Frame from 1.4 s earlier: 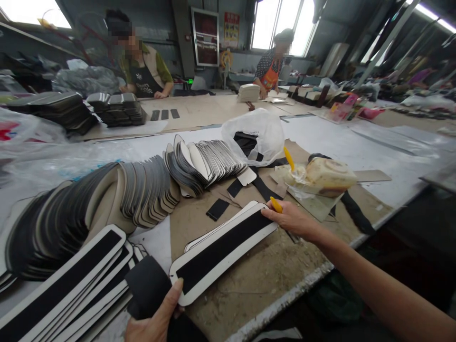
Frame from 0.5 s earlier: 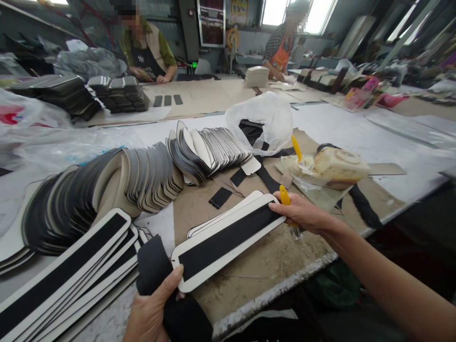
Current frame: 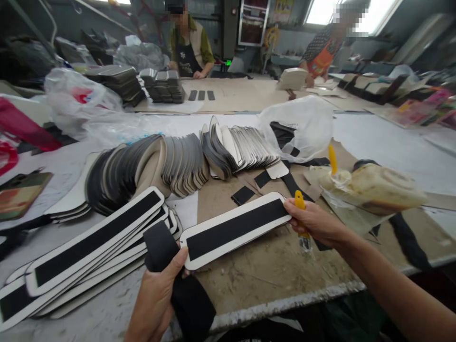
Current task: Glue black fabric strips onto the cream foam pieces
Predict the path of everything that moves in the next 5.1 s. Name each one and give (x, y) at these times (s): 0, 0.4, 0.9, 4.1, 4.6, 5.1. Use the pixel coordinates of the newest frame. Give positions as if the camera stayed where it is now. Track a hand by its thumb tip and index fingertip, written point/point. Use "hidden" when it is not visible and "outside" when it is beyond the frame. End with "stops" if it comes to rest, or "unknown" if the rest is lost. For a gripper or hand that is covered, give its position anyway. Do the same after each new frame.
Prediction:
yellow-handled glue brush: (301, 214) (290, 213) (288, 209) (381, 161) (359, 164) (324, 204)
bundle of black fabric strips: (167, 258) (166, 261) (166, 251) hidden hidden (197, 241)
cream foam piece with black stripe: (237, 229) (234, 225) (235, 230) hidden hidden (115, 229)
right hand: (285, 204)/(293, 213) (270, 207)/(282, 216) (267, 207)/(276, 214) (369, 153)/(375, 159) (345, 164)/(351, 166) (310, 200)/(310, 204)

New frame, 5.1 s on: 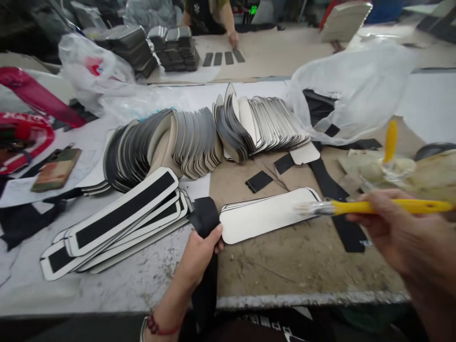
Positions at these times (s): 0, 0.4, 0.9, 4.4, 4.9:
yellow-handled glue brush: (370, 207) (269, 219) (329, 209) hidden hidden
cream foam piece: (271, 215) (265, 219) (260, 218) hidden hidden
right hand: (349, 198)/(346, 203) (268, 207)/(272, 212) (322, 200)/(327, 206) unknown

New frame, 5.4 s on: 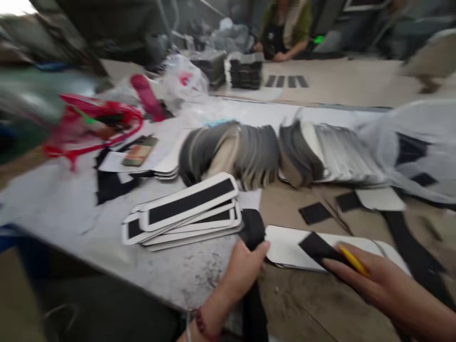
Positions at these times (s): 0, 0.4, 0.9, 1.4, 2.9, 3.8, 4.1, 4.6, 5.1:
yellow-handled glue brush: (353, 260) (303, 243) (295, 237) (291, 238) (374, 253) (368, 247) (373, 248) (371, 250) outside
bundle of black fabric strips: (252, 237) (255, 237) (255, 236) (255, 234) (260, 233) (259, 234) (251, 233) (246, 238) (242, 239)
cream foam piece: (324, 251) (324, 253) (322, 253) (328, 255) (320, 255) (319, 252) (314, 257) (308, 259) (314, 261)
black fabric strip: (342, 264) (359, 282) (352, 274) (347, 277) (321, 253) (317, 252) (312, 255) (308, 257) (313, 260)
left hand: (275, 243)/(270, 260) (271, 240)/(266, 258) (273, 239)/(270, 256) (279, 241)/(272, 252) (285, 246)/(276, 249) (281, 244)/(272, 257) (277, 249)/(263, 246) (275, 253)/(258, 244) (271, 254)/(259, 249)
right hand: (319, 257)/(318, 262) (298, 260)/(306, 264) (294, 249)/(299, 254) (292, 250)/(295, 252) (370, 256)/(371, 258) (362, 252)/(365, 253) (360, 249)/(363, 251) (359, 251)/(367, 253) (421, 251)/(422, 265)

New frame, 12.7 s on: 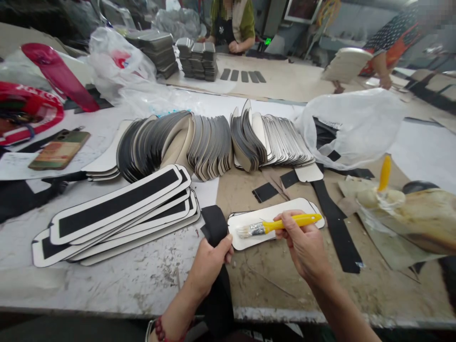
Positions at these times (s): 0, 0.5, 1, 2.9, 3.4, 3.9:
yellow-handled glue brush: (281, 224) (321, 219) (319, 231) hidden hidden (290, 209)
bundle of black fabric strips: (215, 233) (214, 230) (215, 231) hidden hidden (188, 245)
cream foam piece: (273, 223) (269, 225) (270, 223) hidden hidden (264, 226)
right hand: (284, 214)/(281, 218) (316, 213)/(317, 215) (311, 223)/(308, 225) unknown

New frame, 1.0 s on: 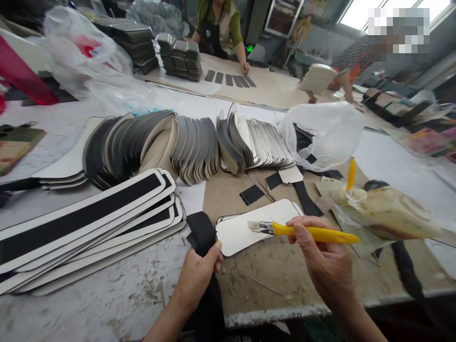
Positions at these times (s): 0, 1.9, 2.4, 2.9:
yellow-handled glue brush: (303, 232) hidden hidden (276, 212)
bundle of black fabric strips: (202, 239) hidden hidden (172, 258)

